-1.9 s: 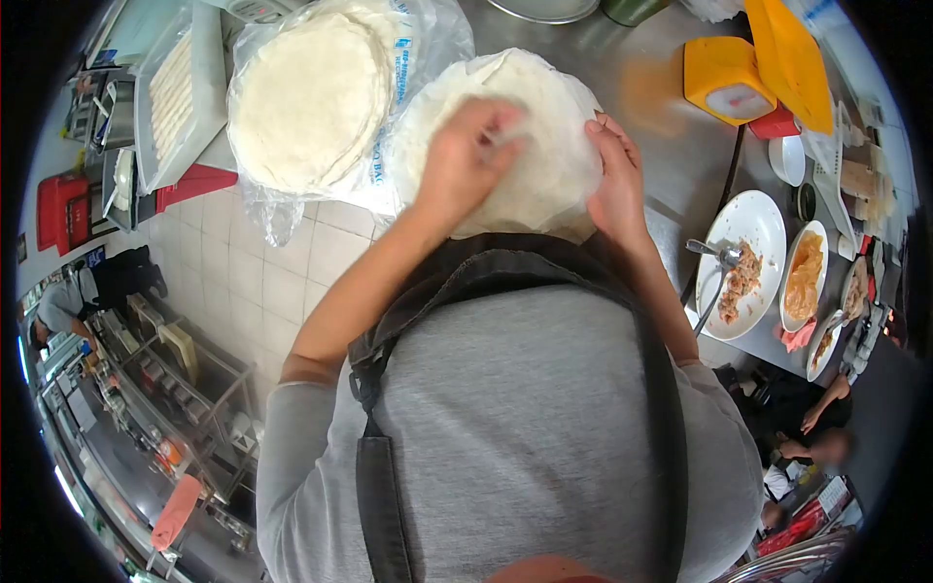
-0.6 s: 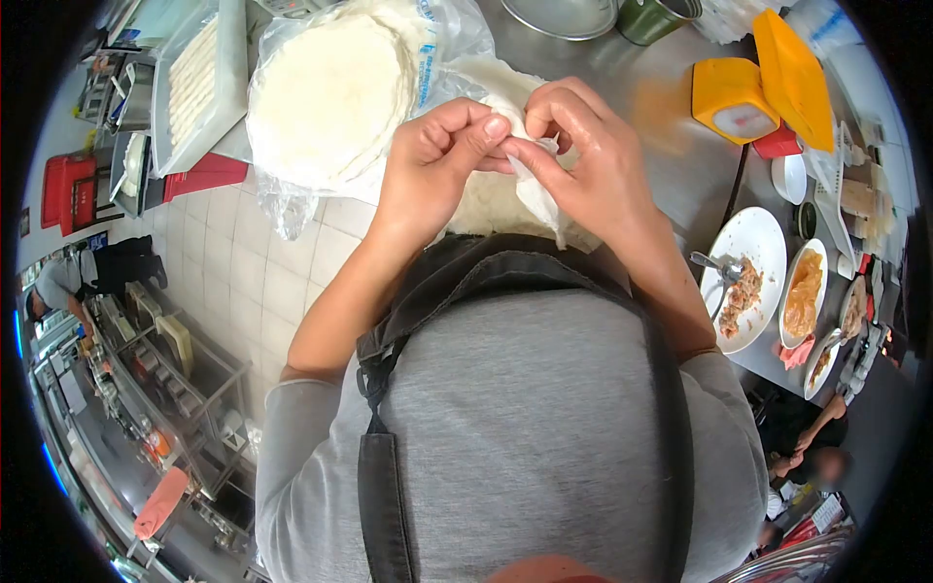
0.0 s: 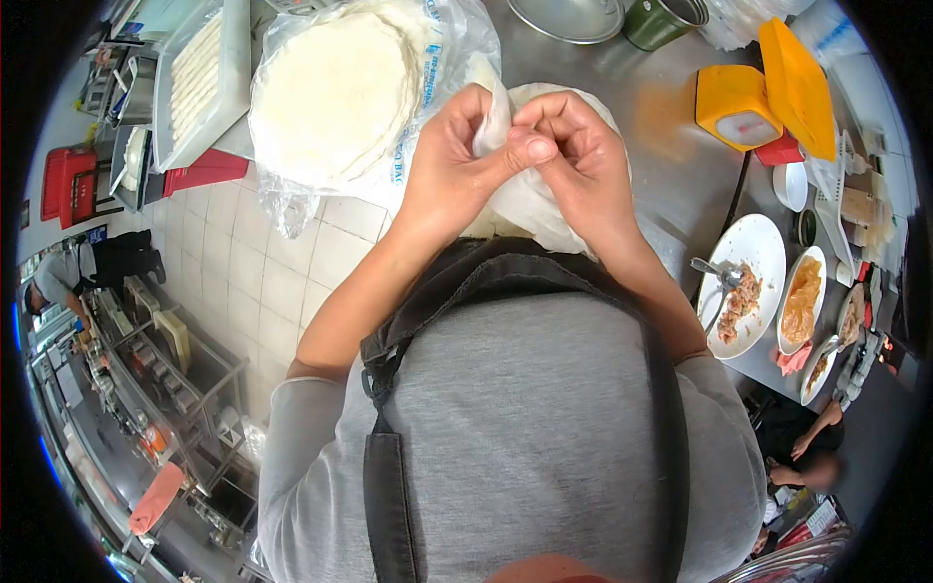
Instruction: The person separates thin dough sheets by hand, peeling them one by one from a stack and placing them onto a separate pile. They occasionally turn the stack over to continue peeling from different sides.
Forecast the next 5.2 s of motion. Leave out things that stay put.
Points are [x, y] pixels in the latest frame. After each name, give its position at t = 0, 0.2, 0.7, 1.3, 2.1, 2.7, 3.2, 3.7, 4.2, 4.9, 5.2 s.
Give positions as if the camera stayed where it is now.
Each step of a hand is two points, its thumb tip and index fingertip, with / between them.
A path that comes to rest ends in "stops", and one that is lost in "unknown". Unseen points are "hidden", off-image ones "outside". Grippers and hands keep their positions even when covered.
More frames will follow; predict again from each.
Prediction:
thin translucent dough sheet: [518, 168] [523, 165] [542, 185] [514, 173] [512, 180] [529, 181] [541, 180] [528, 150] [525, 95] [535, 150] [533, 170]
thin translucent dough sheet: [532, 182] [537, 179] [557, 197] [533, 191] [529, 201] [551, 181] [565, 181] [541, 146] [537, 91] [554, 155] [556, 177]
left hand: [541, 143]/[517, 121] [555, 158]/[530, 149] [536, 180]/[521, 144] [538, 158]/[497, 148] [542, 178]/[526, 146] [523, 181]/[504, 106] [503, 162]/[516, 133] [501, 135]/[509, 124] [518, 138]/[505, 79] [526, 148]/[539, 92] [512, 150]/[520, 101]
right hand: [518, 132]/[525, 121] [541, 125]/[542, 120] [536, 145]/[549, 133] [518, 129]/[533, 104] [520, 140]/[539, 132] [569, 135]/[564, 113] [611, 123]/[611, 96] [524, 142]/[556, 104] [559, 120]/[561, 100] [587, 113]/[584, 69] [609, 107]/[597, 72]

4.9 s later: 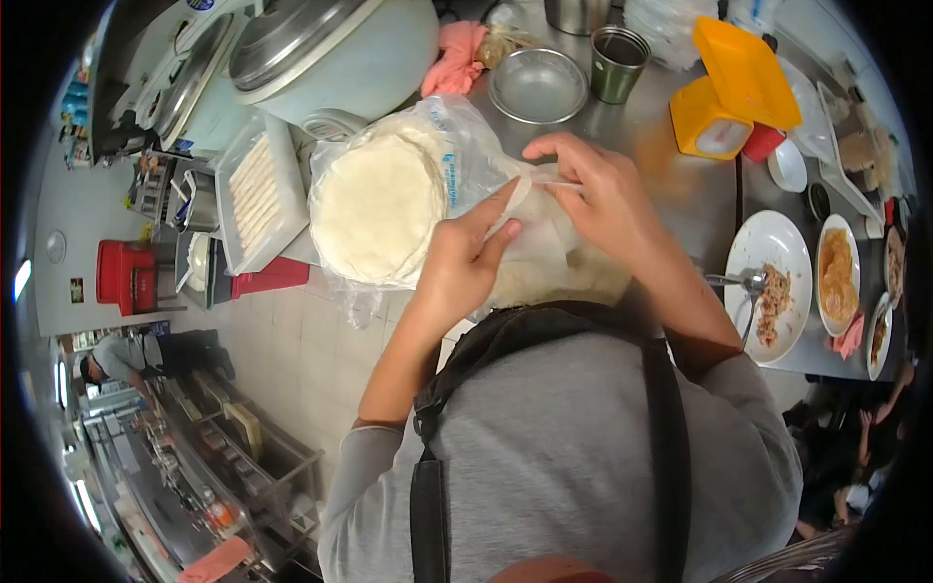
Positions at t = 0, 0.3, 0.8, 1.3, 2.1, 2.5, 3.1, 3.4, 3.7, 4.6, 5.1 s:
thin translucent dough sheet: [525, 226] [529, 241] [538, 250] [534, 256] [538, 242] [529, 226] [528, 241] [531, 233] [511, 234] [505, 234] [513, 244]
thin translucent dough sheet: [539, 226] [547, 242] [555, 250] [550, 257] [553, 247] [551, 236] [569, 217] [559, 222] [552, 209] [540, 230] [538, 235]
left hand: [517, 226]/[517, 182] [512, 230]/[510, 191] [518, 224]/[517, 214] [537, 221]/[526, 206] [535, 212]/[521, 207] [533, 206]/[527, 198] [524, 213]/[518, 206] [532, 199]/[528, 195] [507, 189]/[514, 179] [495, 214]/[502, 192] [496, 225]/[512, 209]
right hand: [557, 186]/[542, 155] [572, 176]/[551, 154] [555, 192]/[552, 169] [527, 215]/[536, 195] [548, 206]/[549, 193] [536, 203]/[546, 186] [577, 170]/[573, 163] [567, 174]/[567, 170] [555, 183]/[562, 167] [533, 199]/[532, 191] [524, 207]/[537, 169]

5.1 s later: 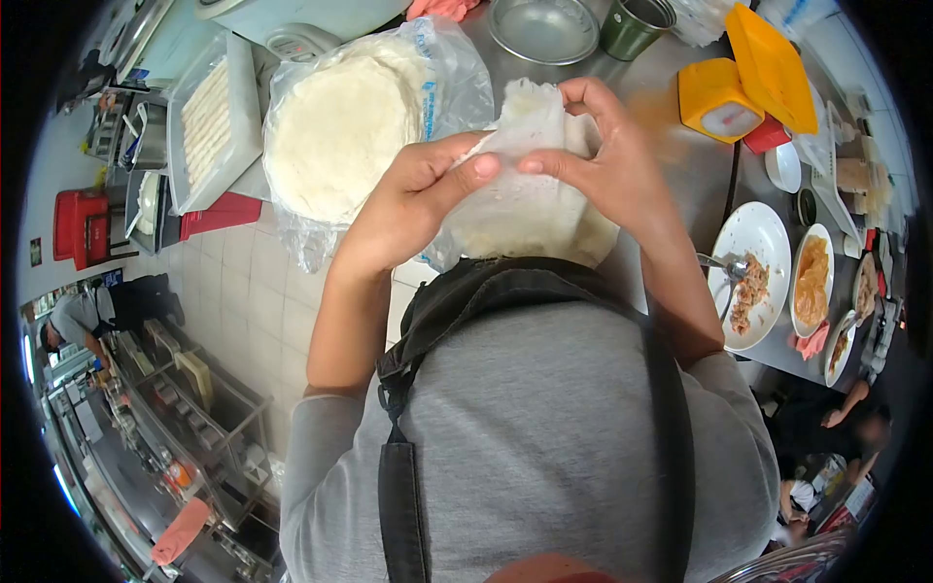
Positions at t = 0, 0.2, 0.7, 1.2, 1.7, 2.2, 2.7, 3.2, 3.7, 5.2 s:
small stack of round dough sheets: [561, 226] [561, 226] [561, 226] [561, 226] [561, 226] [561, 226] [561, 226] [561, 226] [561, 226] [491, 118]
thin translucent dough sheet: [510, 189] [501, 183] [500, 194] [471, 207] [337, 218] [226, 155] [329, 140] [327, 145] hidden hidden
thin translucent dough sheet: [542, 182] [557, 168] [521, 190] [511, 182] [558, 112] [531, 151] [191, 129] [273, 143] [262, 157] [262, 157]
left hand: [496, 163]/[512, 148] [455, 154]/[480, 135] [489, 194]/[487, 170] [424, 213]/[450, 204] [269, 243]/[293, 212] [196, 147]/[230, 115] [293, 137]/[301, 123] [286, 144]/[294, 131] [273, 146]/[260, 116] [381, 124]/[375, 79]
right hand: [530, 147]/[550, 107] [565, 120]/[576, 98] [535, 157]/[529, 146] [595, 112]/[596, 108] [666, 61]/[659, 61] [621, 116]/[613, 80] [242, 140]/[224, 75] [369, 122]/[353, 86] [380, 121]/[364, 85] [639, 128]/[622, 85]

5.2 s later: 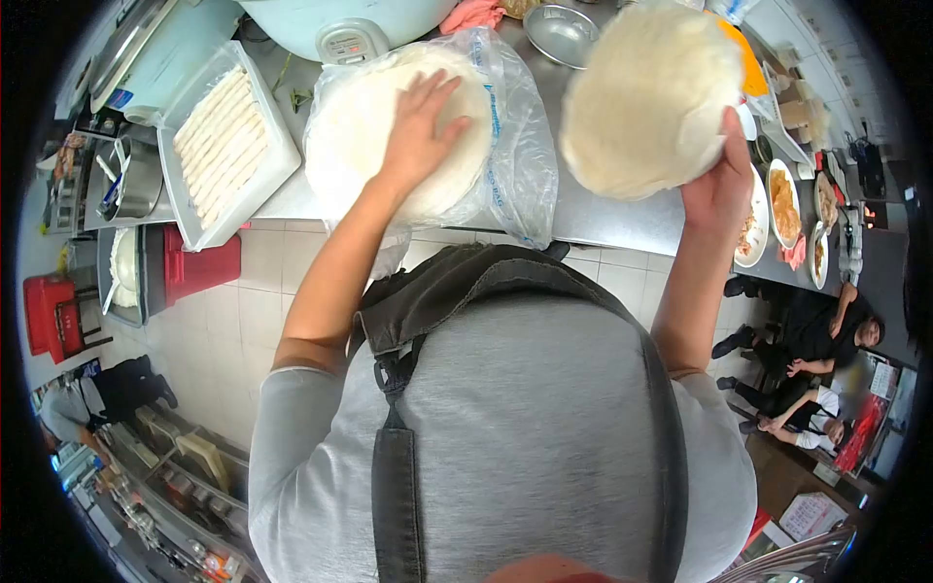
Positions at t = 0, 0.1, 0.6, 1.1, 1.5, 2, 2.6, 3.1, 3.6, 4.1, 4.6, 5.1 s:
small stack of round dough sheets: [649, 102] [615, 86] [475, 151] [459, 146] [452, 151] [475, 131] [483, 186] [471, 174] [412, 144] [569, 157] [573, 128] [573, 128]
thin translucent dough sheet: hidden hidden hidden hidden hidden hidden hidden [564, 138] [742, 170] [731, 182] [557, 166] [553, 158]
layered round dough sheets: hidden hidden hidden hidden hidden hidden hidden [568, 136] [742, 170] [731, 182] [557, 166] [553, 158]
left hand: [470, 118]/[452, 78] [485, 124]/[471, 94] [432, 169]/[397, 134] [505, 193]/[502, 176] [496, 180]/[500, 170] [470, 117]/[454, 59] [496, 141]/[499, 122] [451, 148]/[458, 129] [366, 133]/[375, 114] [524, 121]/[515, 92] [482, 154]/[501, 160] [486, 163]/[500, 165]
right hand: [722, 109]/[704, 86] [731, 113]/[711, 83] [557, 175]/[546, 166] [513, 174]/[503, 170] [501, 157]/[494, 144] [544, 98]/[555, 75] [479, 129]/[502, 94] [579, 99]/[585, 82] [794, 172]/[800, 162] [814, 147]/[797, 122] [550, 254]/[545, 251] [512, 212]/[522, 185]

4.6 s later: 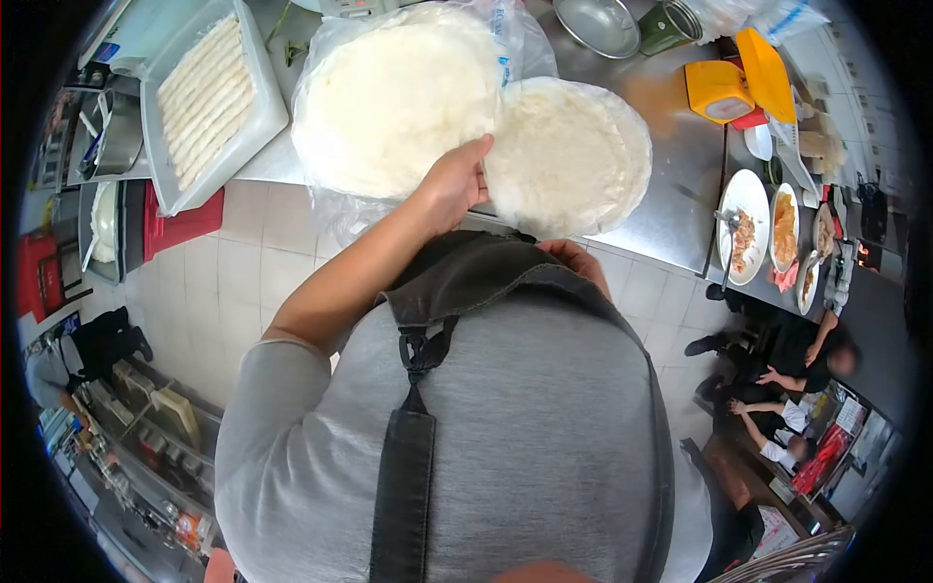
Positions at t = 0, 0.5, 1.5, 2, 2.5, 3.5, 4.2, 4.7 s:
thin translucent dough sheet: [569, 157] [566, 150] [552, 163] [522, 181] [510, 190] [487, 195] [412, 123] [480, 162]
layered round dough sheets: [569, 157] [566, 150] [555, 162] [529, 181] [519, 192] [511, 191] [587, 126] [548, 155]
left hand: [489, 133]/[508, 141] [492, 145]/[507, 148] [522, 157]/[531, 127] [554, 144]/[535, 59] [548, 142]/[552, 89] [505, 137]/[498, 80] [324, 120]/[351, 88] [484, 154]/[483, 126]
right hand: [546, 248]/[541, 243] [513, 201]/[528, 174] [568, 120]/[579, 116] [548, 137]/[556, 90] [528, 112]/[530, 108] [514, 93]/[516, 81] [694, 114]/[694, 98] [545, 140]/[556, 104]

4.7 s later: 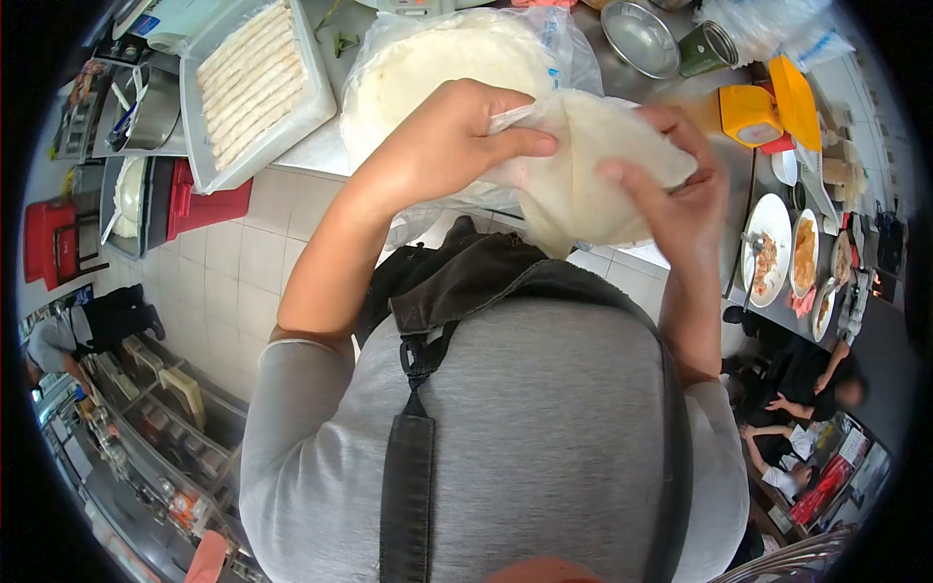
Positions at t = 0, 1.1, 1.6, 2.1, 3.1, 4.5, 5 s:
thin translucent dough sheet: [547, 168] [475, 90] [451, 108] hidden hidden hidden hidden
layered round dough sheets: [609, 168] [706, 215] [638, 153] [465, 104] [452, 102] [474, 146] [487, 149]
left hand: [550, 160]/[547, 134] [366, 30]/[399, 23] [373, 88]/[368, 74] [395, 131]/[410, 128] [448, 129]/[441, 116] [459, 110]/[463, 80] [468, 127]/[481, 107]
right hand: [611, 153]/[621, 121] [774, 215]/[763, 196] [737, 130]/[715, 92] [539, 168]/[546, 141] [462, 116]/[456, 116] [467, 94]/[476, 74] [479, 86]/[503, 78]

